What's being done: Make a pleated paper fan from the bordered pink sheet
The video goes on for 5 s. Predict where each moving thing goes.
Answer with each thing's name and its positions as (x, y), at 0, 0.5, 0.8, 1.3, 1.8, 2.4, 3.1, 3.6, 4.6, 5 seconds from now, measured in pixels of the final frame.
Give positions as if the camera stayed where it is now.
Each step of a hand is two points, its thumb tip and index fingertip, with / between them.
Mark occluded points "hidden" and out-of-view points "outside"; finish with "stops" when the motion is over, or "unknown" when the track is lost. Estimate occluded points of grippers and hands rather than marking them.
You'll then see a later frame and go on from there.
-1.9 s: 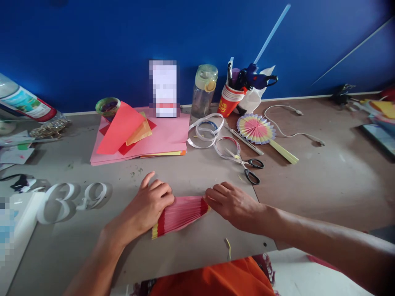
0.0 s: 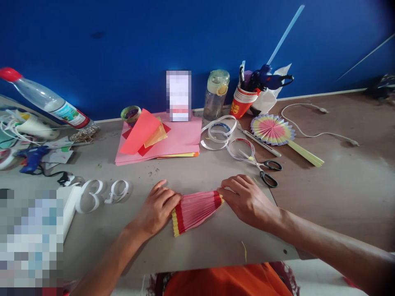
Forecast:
pleated pink paper with red and yellow border: (197, 210) (196, 213) (194, 213) (195, 184) (196, 176) (212, 187) (210, 180) (211, 181) (217, 184) (220, 186)
left hand: (173, 200)/(183, 199) (174, 205)/(176, 197) (172, 200)/(174, 203) (156, 179)/(146, 162) (203, 184)/(206, 182) (216, 183)/(218, 178) (225, 192)/(209, 164) (225, 192)/(212, 171) (227, 192)/(225, 192) (230, 192)/(226, 195)
right hand: (227, 194)/(219, 195) (221, 196)/(213, 190) (218, 197)/(214, 199) (222, 197)/(222, 194) (219, 191)/(218, 190) (228, 194)/(219, 185) (217, 184)/(217, 181) (219, 185)/(219, 184) (215, 192)/(214, 162) (218, 187)/(219, 188)

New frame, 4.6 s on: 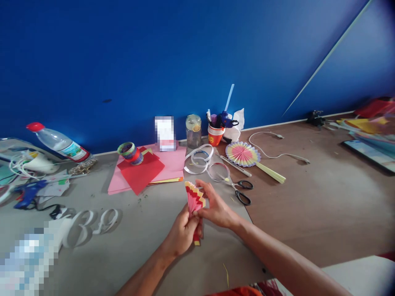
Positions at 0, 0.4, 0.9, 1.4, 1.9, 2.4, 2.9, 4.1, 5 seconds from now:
pleated pink paper with red and yellow border: (196, 206) (198, 207) (198, 211) (190, 206) (185, 202) (187, 205) stops
left hand: (202, 211)/(203, 212) (204, 211)/(205, 215) (199, 209)/(197, 212) (190, 202)/(186, 208) (185, 199)/(182, 207) (185, 199)/(183, 205) (186, 202)/(183, 207) (191, 208)/(188, 215) (193, 207)/(188, 216)
right hand: (195, 213)/(193, 185) (194, 207)/(197, 208) (195, 207)/(199, 207) (194, 208)/(193, 204) (193, 223)/(192, 217) (197, 221)/(193, 207) (197, 211)/(194, 200) (196, 211)/(197, 208) (201, 209)/(201, 205)

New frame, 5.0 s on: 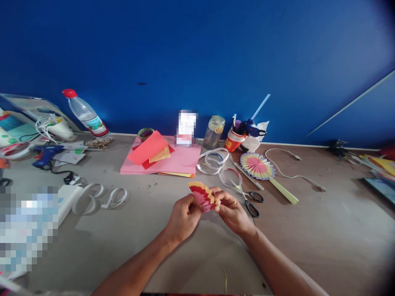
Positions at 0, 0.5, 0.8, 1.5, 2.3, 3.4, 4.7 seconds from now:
left hand: (206, 204)/(200, 212) (208, 207)/(202, 213) (209, 209)/(205, 215) (210, 210)/(205, 215) (200, 204)/(196, 211) (195, 197)/(192, 204) (198, 210)/(201, 216)

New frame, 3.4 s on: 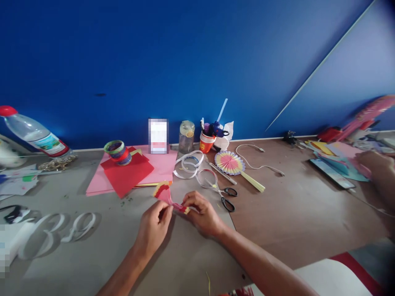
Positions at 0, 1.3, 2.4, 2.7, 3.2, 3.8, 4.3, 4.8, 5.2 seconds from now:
pleated pink paper with red and yellow border: (172, 202) (171, 212) stops
thin tape roll with red core: (207, 178) hidden (179, 189) (179, 190) (184, 188) (187, 185) (189, 185) (189, 184) (192, 182)
left hand: (170, 207)/(169, 215) (171, 220)/(174, 227) (169, 208)/(170, 206) (167, 207)/(169, 210) (164, 207)/(167, 211) (160, 205)/(163, 208) (161, 209)/(164, 213) (158, 208)/(161, 212) (153, 206)/(155, 210)

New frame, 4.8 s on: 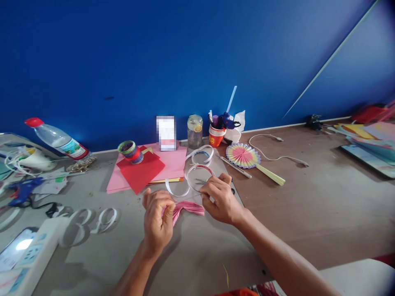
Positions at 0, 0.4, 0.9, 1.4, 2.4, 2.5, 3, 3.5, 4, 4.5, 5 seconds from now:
pleated pink paper with red and yellow border: (187, 207) (187, 207) (187, 207) (187, 207) (169, 220) (170, 220) (177, 236) (187, 229) (187, 224) (187, 230) (180, 239)
thin tape roll with red core: (201, 179) (204, 177) (204, 174) (239, 156) (228, 175) stops
short strip of white double-sided tape: hidden hidden (192, 194) (175, 178) (164, 254) (167, 257) (234, 270) (183, 207) (181, 201) (180, 215) hidden
left hand: (171, 203)/(174, 207) (166, 201)/(169, 206) (173, 204)/(177, 208) (156, 198)/(163, 195) (133, 284)/(146, 278) (131, 290)/(146, 284) outside/(199, 275) (173, 224)/(175, 218) (173, 215)/(176, 211) (163, 245)/(167, 235) unknown
right hand: (207, 194)/(202, 197) (210, 192)/(207, 195) (210, 188)/(208, 189) (236, 166)/(233, 163) (188, 207)/(190, 212) (191, 211)/(193, 217) (197, 221)/(199, 229) (194, 231)/(195, 226) (200, 239)/(195, 235) (202, 242)/(202, 242) (213, 260)/(193, 248)

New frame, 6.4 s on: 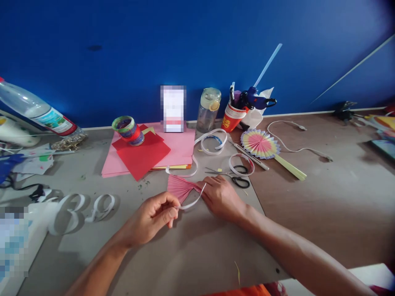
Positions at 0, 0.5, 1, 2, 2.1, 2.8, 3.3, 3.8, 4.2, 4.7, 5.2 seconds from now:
short strip of white double-sided tape: (195, 201) (189, 209) (204, 241) (188, 193) (186, 191) (178, 192) (180, 210) (183, 202) (186, 207) (187, 213) (186, 208)
left hand: (177, 209)/(177, 213) (173, 211)/(172, 216) (175, 241)/(174, 243) (172, 193)/(173, 194) (173, 191)/(173, 193) (157, 190)/(154, 195) (169, 203)/(160, 202) (169, 197)/(160, 198) (175, 207)/(164, 208) (179, 210)/(165, 213) (174, 201)/(161, 210)
right hand: (201, 191)/(200, 193) (207, 204)/(195, 189) (196, 197)/(189, 196) (200, 198)/(198, 198) (200, 200)/(199, 198) (196, 193)/(194, 174) (191, 190)/(187, 182) (195, 200)/(185, 181) (198, 194)/(188, 181) (190, 193)/(186, 184) (189, 190)/(187, 184)

